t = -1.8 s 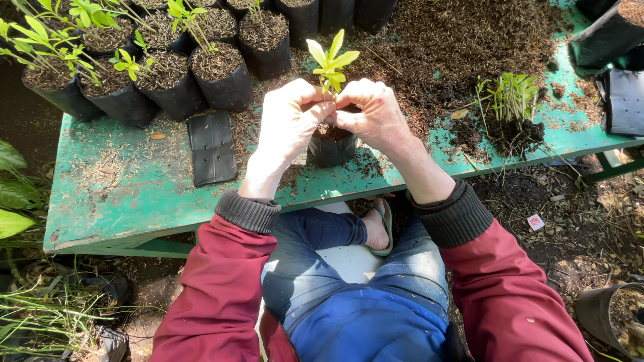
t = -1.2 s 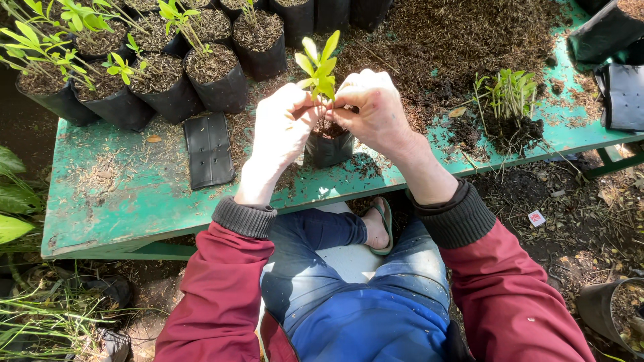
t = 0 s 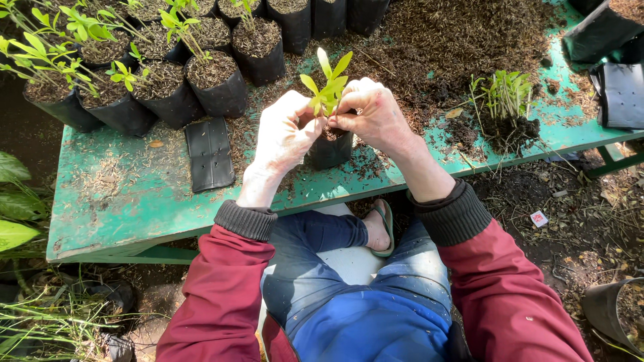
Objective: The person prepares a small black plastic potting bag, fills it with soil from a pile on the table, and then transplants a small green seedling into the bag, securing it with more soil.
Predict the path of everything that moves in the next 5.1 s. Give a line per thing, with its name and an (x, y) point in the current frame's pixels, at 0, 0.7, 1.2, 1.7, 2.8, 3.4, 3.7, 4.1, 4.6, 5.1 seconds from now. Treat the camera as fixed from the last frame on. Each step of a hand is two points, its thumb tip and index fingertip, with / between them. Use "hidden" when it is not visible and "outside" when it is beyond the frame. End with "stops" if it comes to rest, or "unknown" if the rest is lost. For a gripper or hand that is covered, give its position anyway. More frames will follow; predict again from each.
small green leafy seedling: (328, 88) (320, 88) (324, 89) (303, 96) (315, 92) (315, 89) (316, 90) (315, 94) (311, 101) (309, 99)
handful of brown soil: hidden hidden hidden hidden hidden (381, 105) (384, 103) (366, 73) (343, 101) (343, 106)
left hand: (323, 116)/(322, 113) (334, 107)/(328, 108) (336, 107)/(337, 102) (317, 110)/(316, 114) (328, 109)/(329, 104) (331, 108)/(330, 103) (331, 109)/(331, 103) (329, 110)/(321, 97) (327, 116)/(322, 106) (330, 116)/(325, 106)
right hand: (327, 119)/(335, 120) (339, 112)/(335, 97) (375, 132)/(400, 94) (394, 79)/(403, 82) (368, 88)/(374, 61) (383, 101)/(371, 91) (388, 96)/(375, 89) (371, 83)/(365, 60) (336, 115)/(316, 87) (337, 108)/(323, 96)

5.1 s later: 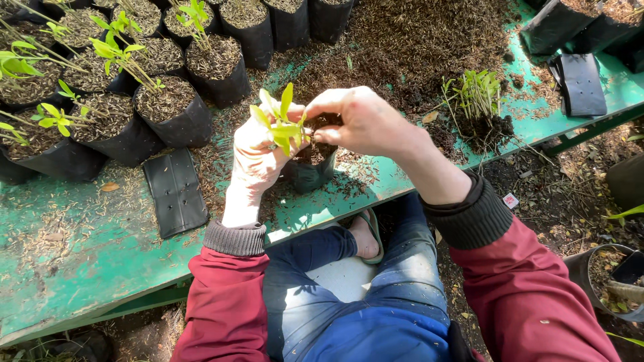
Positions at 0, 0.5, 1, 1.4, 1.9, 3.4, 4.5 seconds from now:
small green leafy seedling: (283, 126) (287, 112) (283, 103) (286, 107) (292, 105) (293, 107) (304, 105)
right hand: (314, 131)/(296, 119) (327, 138)/(314, 138) (314, 151)/(307, 141) (317, 148)/(310, 151) (315, 181)/(301, 169) (360, 147)/(319, 140) (311, 138)/(312, 139)

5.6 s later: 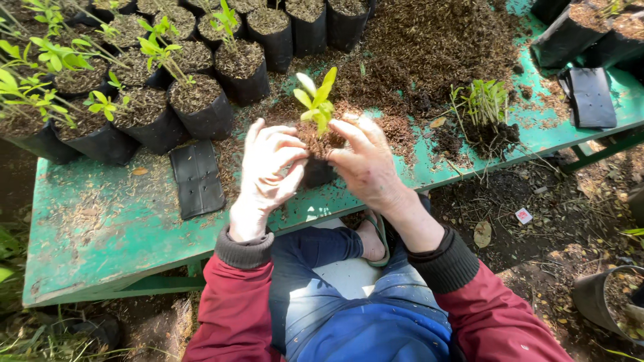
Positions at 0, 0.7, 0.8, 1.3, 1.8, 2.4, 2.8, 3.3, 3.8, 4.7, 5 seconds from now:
small green leafy seedling: (318, 104) (322, 102) (329, 107) (357, 98) (367, 100) (370, 108) (369, 114) (370, 110) (360, 106) stops
black plastic potting bag with soil: (318, 158) (312, 160) (317, 158) (328, 153) (333, 154) (331, 156) (331, 156) (331, 161) (326, 160) (316, 164) (312, 160)
left hand: (308, 159)/(307, 158) (307, 158)/(306, 158) (312, 161)/(310, 160) (313, 162)/(317, 151) (326, 159)/(325, 155) (325, 168)/(324, 168) (322, 171)/(322, 171) (319, 171)/(318, 167) (315, 168)/(314, 168) (297, 153)/(305, 117) (295, 153)/(304, 117)
right hand: (331, 157)/(330, 156) (321, 163)/(313, 152) (322, 159)/(315, 158) (346, 153)/(342, 157) (356, 164)/(353, 155) (331, 172)/(327, 170) (345, 172)/(329, 178) (336, 177)/(331, 177) (328, 181)/(319, 166) (323, 193)/(311, 157) (317, 194)/(304, 159)

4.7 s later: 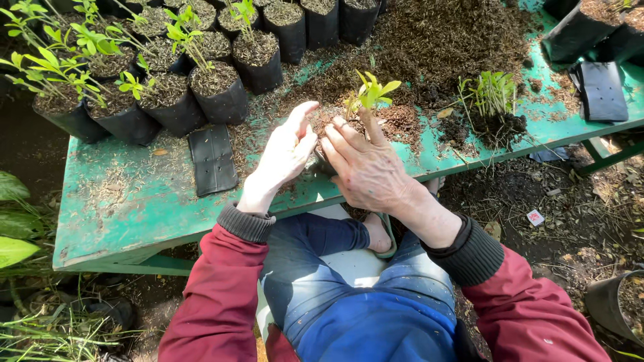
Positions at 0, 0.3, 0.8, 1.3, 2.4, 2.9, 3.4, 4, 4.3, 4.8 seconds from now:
small green leafy seedling: (369, 95) (368, 91) (371, 88) (374, 91) (335, 123) (339, 117) (349, 114) (351, 122) (355, 114) (361, 107)
left hand: (309, 137)/(317, 104) (307, 137)/(316, 104) (317, 120)/(320, 108) (345, 122)/(351, 116) (324, 135)/(331, 131) (329, 135)/(332, 129) (320, 115)/(324, 113) (315, 126)/(329, 110) (315, 118)/(328, 111) (350, 115)/(362, 112)
right hand: (332, 176)/(321, 140) (327, 178)/(315, 143) (330, 183)/(319, 146) (361, 130)/(360, 120) (340, 144)/(330, 135) (358, 143)/(334, 122) (359, 116)/(349, 108) (328, 133)/(332, 127) (330, 121)/(327, 114) (392, 140)/(353, 131)

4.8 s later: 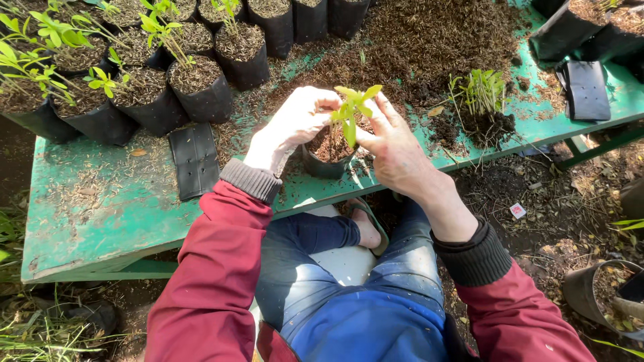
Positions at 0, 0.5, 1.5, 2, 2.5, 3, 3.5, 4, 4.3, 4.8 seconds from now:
small green leafy seedling: (351, 110) (349, 109) (344, 115) (344, 115) (344, 115) (344, 115) (337, 112) (343, 114) stops
left hand: (339, 116)/(352, 113) (333, 118)/(343, 113) (298, 120)/(303, 101) (303, 131)/(311, 113) (297, 145)/(321, 118) (298, 148)/(320, 120) (295, 148)/(322, 122) (294, 145)/(304, 130) (309, 160)/(314, 129) (308, 173)/(311, 146)
right hand: (383, 144)/(343, 133) (381, 141)/(340, 132) (383, 132)/(392, 105) (375, 123)/(375, 112) (342, 119)/(334, 109) (344, 122)/(337, 111) (322, 117)/(322, 111) (360, 167)/(338, 150) (379, 148)/(356, 141) (378, 136)/(370, 128)

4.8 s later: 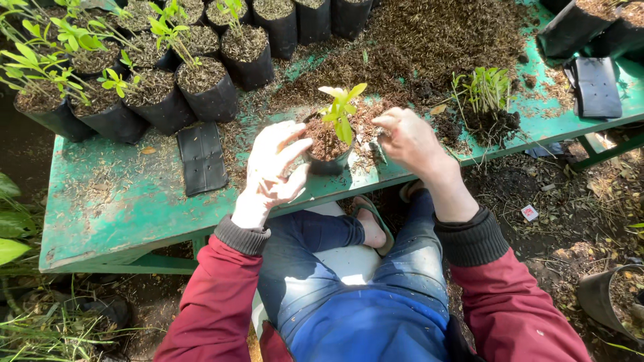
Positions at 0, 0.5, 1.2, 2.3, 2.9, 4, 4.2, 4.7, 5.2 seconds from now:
small green leafy seedling: (340, 108) (340, 108) (340, 108) (340, 108) (340, 108) (340, 110) (341, 114) (339, 118) (329, 118)
left hand: (309, 168)/(313, 141) (293, 158)/(295, 128) (295, 158)/(293, 127) (325, 185)/(323, 133) (330, 195)/(320, 144) (331, 181)/(315, 135) (324, 171)/(312, 123) (329, 136)/(325, 134) (322, 132)/(320, 131)
right hand: (381, 133)/(373, 125) (361, 147)/(345, 136) (344, 103)/(335, 91) (374, 136)/(357, 124) (372, 141)/(342, 140) (359, 133)/(322, 115) (369, 134)/(331, 123) (361, 134)/(321, 127) (365, 133)/(329, 123)

